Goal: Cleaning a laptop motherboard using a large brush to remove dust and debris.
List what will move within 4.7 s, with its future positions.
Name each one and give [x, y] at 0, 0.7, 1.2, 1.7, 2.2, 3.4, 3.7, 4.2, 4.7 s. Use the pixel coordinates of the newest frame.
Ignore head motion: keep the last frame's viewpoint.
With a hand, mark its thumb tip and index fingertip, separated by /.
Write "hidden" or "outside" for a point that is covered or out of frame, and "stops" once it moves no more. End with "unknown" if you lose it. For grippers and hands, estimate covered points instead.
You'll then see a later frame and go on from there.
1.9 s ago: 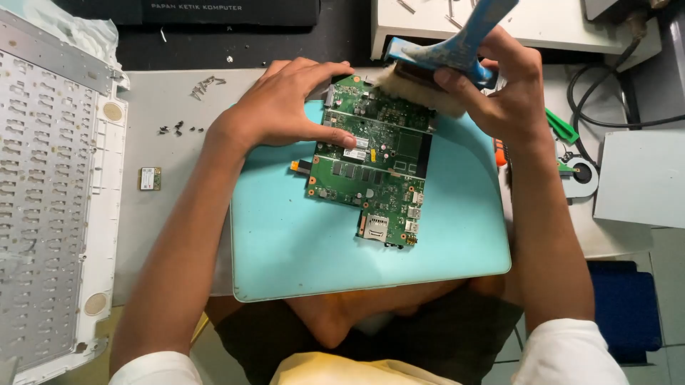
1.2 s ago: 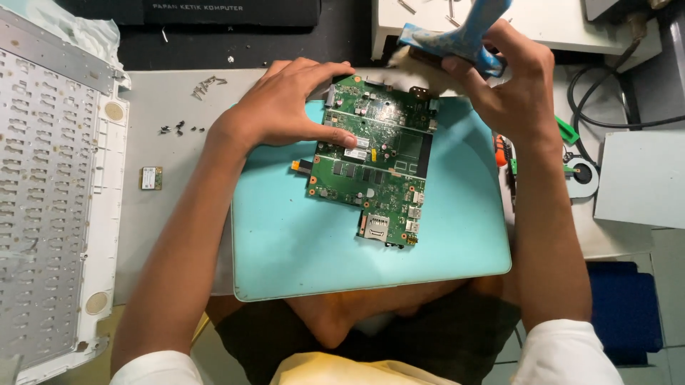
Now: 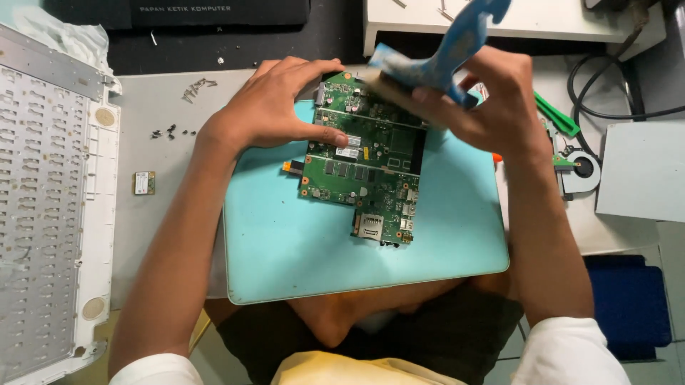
large blue-handled brush: [433, 73] [417, 116] [462, 52] [460, 46] [430, 91] [392, 123] [458, 148] [363, 173] [465, 187]
left hand: [345, 146]/[343, 68] [332, 141]/[341, 69] [345, 140]/[341, 63] [443, 170]/[496, 125] [348, 97]/[337, 82] [354, 93]/[342, 77] [361, 95]/[348, 76] stops
right hand: [419, 90]/[427, 77] [397, 141]/[407, 121] [440, 61]/[451, 37] [438, 54]/[453, 36] [406, 112]/[395, 66] [370, 133]/[361, 109] [437, 158]/[437, 137] [340, 191]/[335, 175] [442, 188]/[445, 164]

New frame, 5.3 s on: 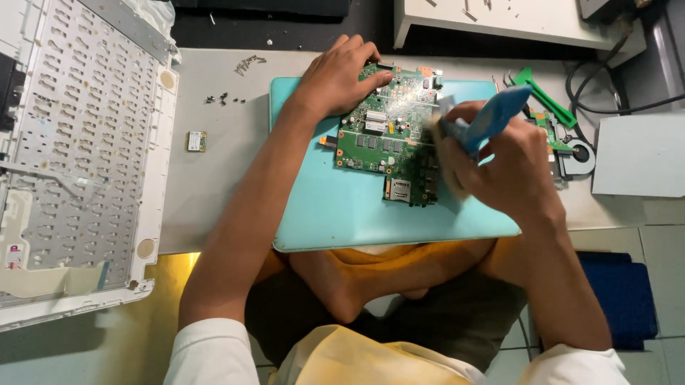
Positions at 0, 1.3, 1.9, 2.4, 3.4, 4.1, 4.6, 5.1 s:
large blue-handled brush: [473, 133] [361, 130] [450, 177] [418, 165] [457, 100] [452, 33] [454, 25] [467, 20]
green laptop motherboard: [390, 133] [390, 113] [389, 130] stops
right hand: [444, 140]/[448, 127] [344, 137]/[347, 134] [429, 181]/[429, 162] [395, 170]/[393, 160] [433, 106]/[431, 89] [442, 28]/[441, 25] [439, 35]/[439, 19] [455, 28]/[462, 13]

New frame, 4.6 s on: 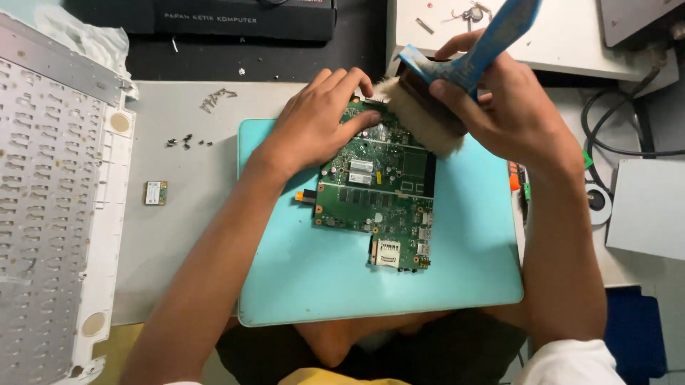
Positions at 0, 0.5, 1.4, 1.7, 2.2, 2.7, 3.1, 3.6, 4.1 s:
large blue-handled brush: [455, 73] [470, 62] [434, 88] [443, 64] [444, 68] [444, 67] [443, 72] [430, 79] [452, 64]
green laptop motherboard: [377, 179] [379, 178] [386, 183] [388, 181] [387, 185] stops
left hand: [380, 117]/[366, 100] [382, 115]/[366, 103] [374, 183]/[366, 110] [383, 184]/[383, 115] stops
right hand: [436, 84]/[437, 62] [456, 71]/[466, 52] [420, 100]/[426, 76] [427, 72]/[444, 55] [428, 76]/[448, 53] [423, 73]/[449, 67] [409, 80]/[443, 63] [402, 88]/[433, 69] [431, 70]/[455, 55]

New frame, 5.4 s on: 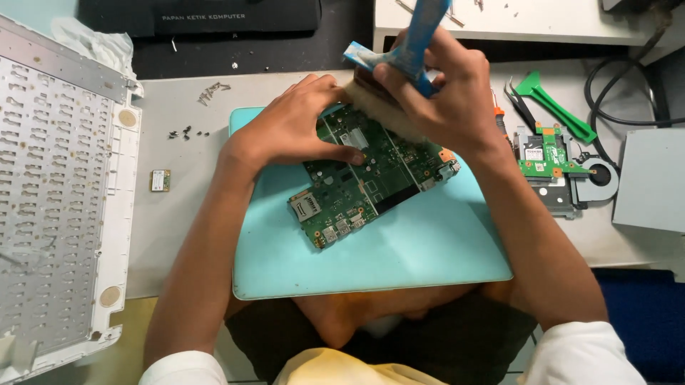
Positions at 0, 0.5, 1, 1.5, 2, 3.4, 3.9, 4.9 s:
large blue-handled brush: [400, 62] [417, 47] [406, 60] [408, 58] [422, 43] [409, 53] [415, 51] [429, 43]
right hand: [380, 69]/[397, 52] [391, 56]/[421, 31] [386, 67]/[407, 45] [390, 67]/[404, 59] [397, 53]/[439, 52] [383, 69]/[416, 56] [394, 56]/[413, 39] [394, 50]/[432, 48]

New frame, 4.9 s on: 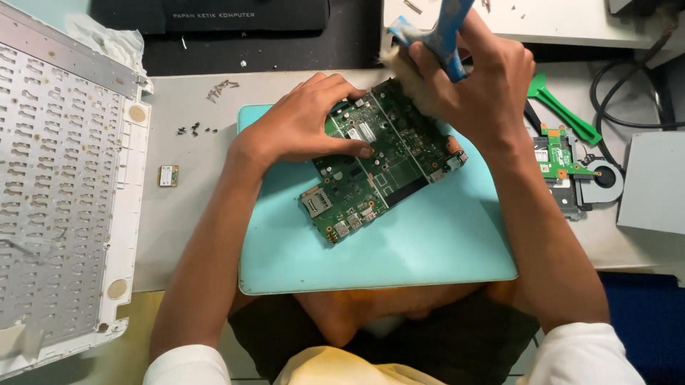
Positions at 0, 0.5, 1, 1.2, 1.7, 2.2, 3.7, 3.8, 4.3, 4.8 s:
large blue-handled brush: [437, 43] [416, 61] [410, 60] [436, 41] [416, 56] [421, 50] [446, 34] [452, 30] [451, 32] [442, 42]
left hand: [371, 156]/[364, 98] [372, 153]/[347, 113] [371, 153]/[356, 105] [370, 154]/[363, 98] [372, 155]/[354, 102] [371, 154]/[365, 96] [371, 153]/[364, 97] [370, 154]/[364, 99] [372, 156]/[363, 98] [364, 151]/[356, 89]
right hand: [402, 49]/[440, 47] [399, 62]/[411, 48] [394, 70]/[409, 59] [416, 43]/[441, 45] [397, 62]/[411, 51] [400, 57]/[418, 47] [427, 36]/[449, 25] [434, 29]/[460, 34] [434, 34]/[457, 33] [419, 44]/[445, 33]

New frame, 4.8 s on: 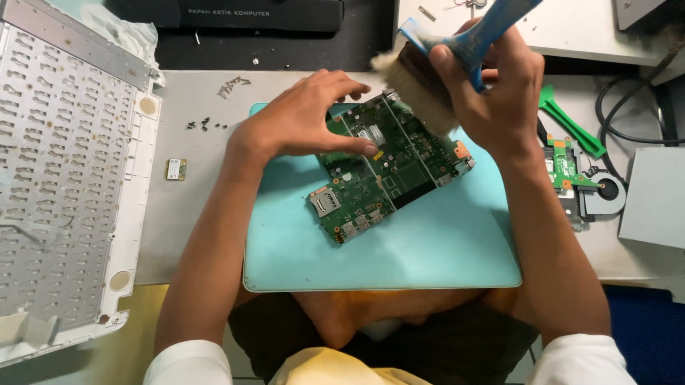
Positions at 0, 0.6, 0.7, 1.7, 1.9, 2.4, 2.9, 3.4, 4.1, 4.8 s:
large blue-handled brush: [458, 51] [386, 120] [378, 119] [359, 84] [377, 84] [375, 105] [368, 103] [365, 122] [390, 143] [466, 75]
left hand: [375, 154]/[368, 92] [339, 143]/[337, 116] [340, 143]/[343, 111] [347, 136]/[349, 99] [348, 138]/[359, 86] [344, 131]/[350, 110] [343, 134]/[351, 109] [338, 119]/[353, 109] stops
right hand: [436, 52]/[462, 42] [369, 140]/[381, 118] [368, 135]/[372, 111] [346, 98]/[349, 76] [368, 96]/[373, 74] [363, 125]/[363, 99] [359, 122]/[375, 103] [354, 135]/[369, 117] [372, 161]/[370, 143] [448, 76]/[456, 62]

